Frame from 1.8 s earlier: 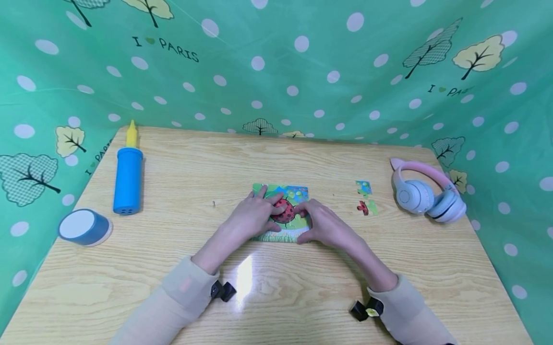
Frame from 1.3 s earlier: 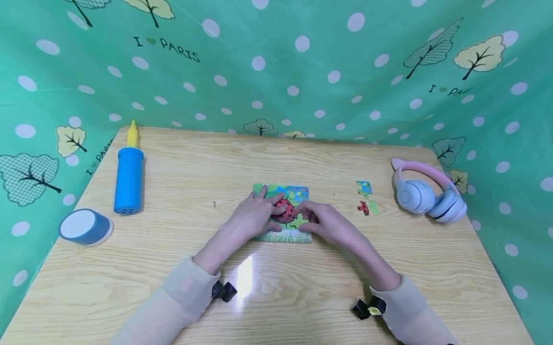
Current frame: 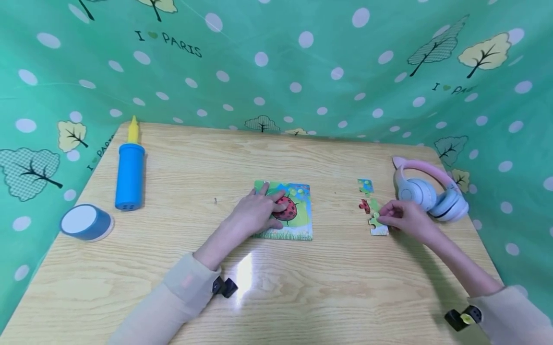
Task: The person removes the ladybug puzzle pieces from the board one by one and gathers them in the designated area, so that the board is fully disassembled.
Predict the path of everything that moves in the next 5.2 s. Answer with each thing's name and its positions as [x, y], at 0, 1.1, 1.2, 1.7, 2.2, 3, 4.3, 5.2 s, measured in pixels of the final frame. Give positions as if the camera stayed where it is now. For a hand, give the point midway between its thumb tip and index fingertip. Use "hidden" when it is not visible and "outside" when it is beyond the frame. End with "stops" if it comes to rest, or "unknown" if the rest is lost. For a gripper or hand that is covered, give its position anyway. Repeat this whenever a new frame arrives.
right hand: [379, 220] [367, 206] [357, 199] [302, 180] [289, 189] [287, 197] [284, 190] [288, 185]

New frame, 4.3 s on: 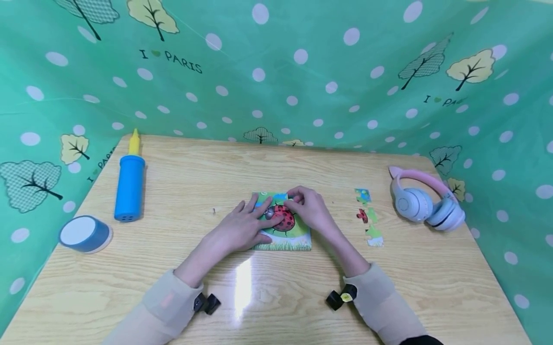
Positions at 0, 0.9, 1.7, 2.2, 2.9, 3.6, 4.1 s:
blue and green edge puzzle piece: [282, 199] [283, 196] [332, 187] [342, 190] stops
right hand: [282, 199] [286, 194] [336, 184] [346, 187] [344, 190] [355, 172] [327, 171]

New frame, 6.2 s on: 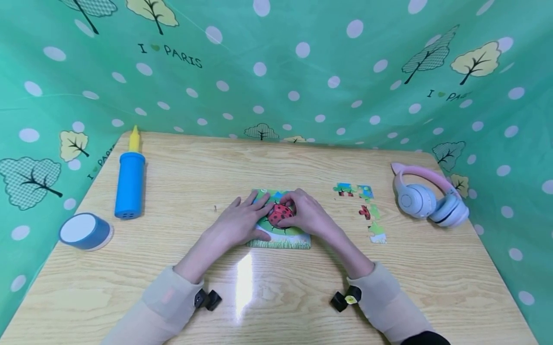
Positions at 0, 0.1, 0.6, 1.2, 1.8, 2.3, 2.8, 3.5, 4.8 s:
red black-spotted puzzle piece: [279, 214] [279, 214] [280, 213] [279, 213] [279, 213] [280, 214] [280, 213] [281, 212] [345, 210]
right hand: [276, 214] [276, 214] [275, 213] [275, 215] [276, 216] [277, 216] [276, 216] [277, 215] [341, 199]

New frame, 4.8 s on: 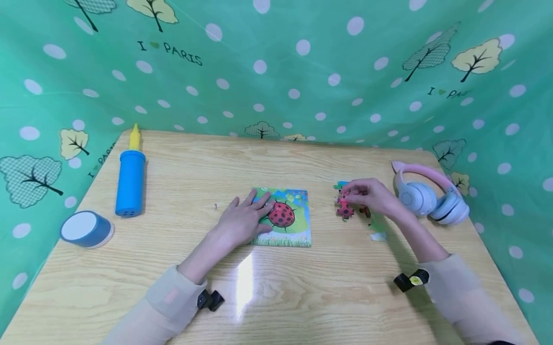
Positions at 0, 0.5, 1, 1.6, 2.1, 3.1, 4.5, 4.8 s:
right hand: [341, 197] [345, 199] [345, 197] [339, 193] [299, 201] [277, 235] stops

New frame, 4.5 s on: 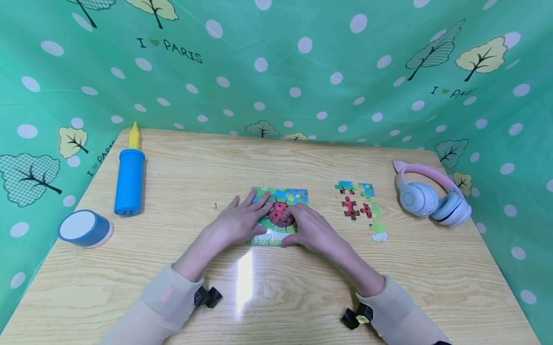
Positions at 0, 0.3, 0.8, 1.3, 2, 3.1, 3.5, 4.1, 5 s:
green and white puzzle piece with ladybug legs: [279, 230] [278, 230] [278, 229] [302, 224] [352, 230] [353, 231] stops
right hand: [278, 235] [277, 235] [276, 232] [299, 223] [348, 228] [352, 231] [354, 232] [350, 191] [268, 177]

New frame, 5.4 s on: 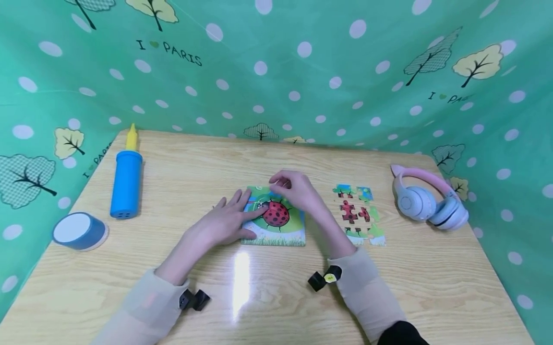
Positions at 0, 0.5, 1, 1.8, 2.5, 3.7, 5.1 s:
green and blue corner puzzle piece: [258, 196] [258, 195] [257, 195] [257, 196] [257, 195] [256, 196] [294, 181]
right hand: [266, 186] [263, 190] [261, 189] [260, 187] [263, 185] [262, 189] [298, 174]

